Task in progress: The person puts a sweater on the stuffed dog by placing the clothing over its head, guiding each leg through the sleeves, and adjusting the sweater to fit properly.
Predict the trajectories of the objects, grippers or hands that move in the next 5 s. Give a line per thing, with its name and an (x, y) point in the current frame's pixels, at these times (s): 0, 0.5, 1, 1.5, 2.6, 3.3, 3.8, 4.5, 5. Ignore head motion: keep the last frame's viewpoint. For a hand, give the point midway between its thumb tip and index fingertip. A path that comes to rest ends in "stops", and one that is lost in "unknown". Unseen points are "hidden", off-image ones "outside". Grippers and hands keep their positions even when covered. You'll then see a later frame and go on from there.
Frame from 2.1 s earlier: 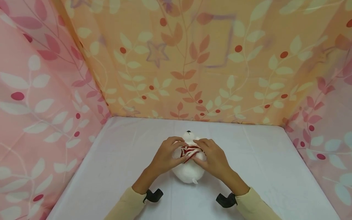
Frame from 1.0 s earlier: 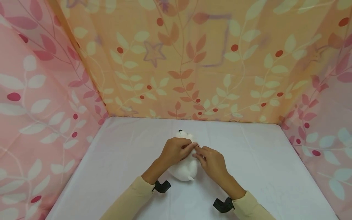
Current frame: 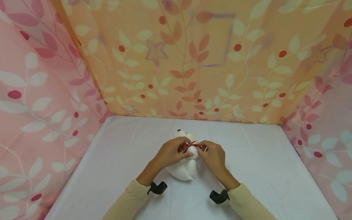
left hand: (191, 151) (191, 150) (192, 149) (187, 148) (186, 161) (188, 153) (187, 152) (189, 154) (188, 155)
right hand: (197, 148) (200, 151) (197, 153) (195, 152) (197, 149) (197, 154) (196, 155) (198, 149) (196, 149)

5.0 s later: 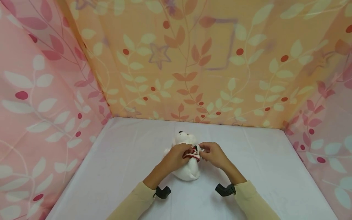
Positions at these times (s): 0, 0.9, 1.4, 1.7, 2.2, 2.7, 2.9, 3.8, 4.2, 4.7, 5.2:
white stuffed dog: (189, 164) (188, 166) (188, 163) (188, 159) (188, 159) (187, 159) (187, 159) (188, 158) (191, 158) stops
left hand: (190, 158) (190, 163) (189, 152) (179, 145) (183, 155) (175, 153) (176, 154) (176, 149) (179, 147) (182, 150) (183, 148)
right hand: (197, 152) (196, 155) (199, 156) (200, 156) (198, 157) (199, 157) (198, 157) (203, 150) (200, 147) (200, 147) (202, 145)

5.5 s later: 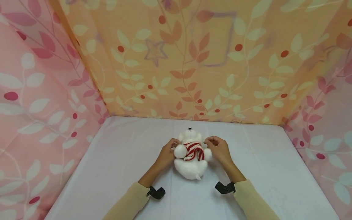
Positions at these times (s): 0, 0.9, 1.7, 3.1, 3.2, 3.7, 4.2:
left hand: (181, 148) (181, 151) (182, 159) (179, 159) (180, 159) (176, 161) (169, 160)
right hand: (204, 141) (192, 157) (207, 161) (203, 159) (203, 159) (202, 160) (210, 159)

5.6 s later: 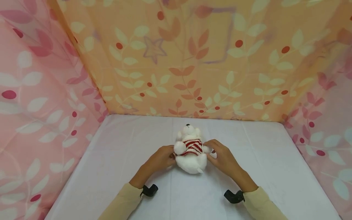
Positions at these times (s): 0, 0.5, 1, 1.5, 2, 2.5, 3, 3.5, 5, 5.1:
white stuffed dog: (191, 153) (190, 153) (191, 153) (191, 153) (191, 152) (194, 136) (195, 144) (194, 158) stops
red and white striped sweater: (193, 147) (193, 147) (192, 147) (192, 146) (192, 146) (195, 146) (194, 155) (181, 167) (190, 146) (189, 146)
left hand: (178, 159) (179, 159) (178, 157) (180, 144) (181, 145) (186, 138) (184, 145) (180, 150) (181, 150) (176, 154)
right hand: (204, 150) (203, 150) (203, 149) (206, 141) (200, 144) (205, 136) (205, 145) (205, 161) (204, 153) (208, 153)

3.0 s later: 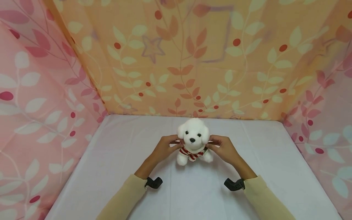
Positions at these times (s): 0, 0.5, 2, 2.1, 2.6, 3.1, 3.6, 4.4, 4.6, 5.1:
white stuffed dog: (194, 143) (193, 158) (193, 160) (193, 160) (194, 159) (194, 159) (193, 158) (192, 156) (192, 157) (190, 159)
red and white striped sweater: (193, 154) (180, 166) (189, 145) (188, 146) (188, 145) (187, 145) (183, 146) (184, 144) (184, 143) (190, 143)
left hand: (183, 145) (179, 149) (179, 150) (175, 154) (183, 168) (183, 164) (184, 163) (182, 164) (182, 165) (176, 146)
right hand: (204, 144) (204, 160) (203, 152) (207, 153) (204, 166) (205, 166) (203, 166) (199, 169) (200, 170) (206, 153)

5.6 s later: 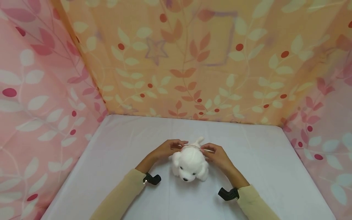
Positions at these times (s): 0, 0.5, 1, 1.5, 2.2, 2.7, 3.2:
red and white striped sweater: (191, 145) (201, 147) (192, 146) (192, 146) (192, 145) (192, 147) (192, 142)
left hand: (183, 151) (182, 147) (180, 154) (181, 157) (179, 167) stops
right hand: (200, 151) (204, 149) (202, 157) (204, 163) (202, 172) (200, 177) (206, 170)

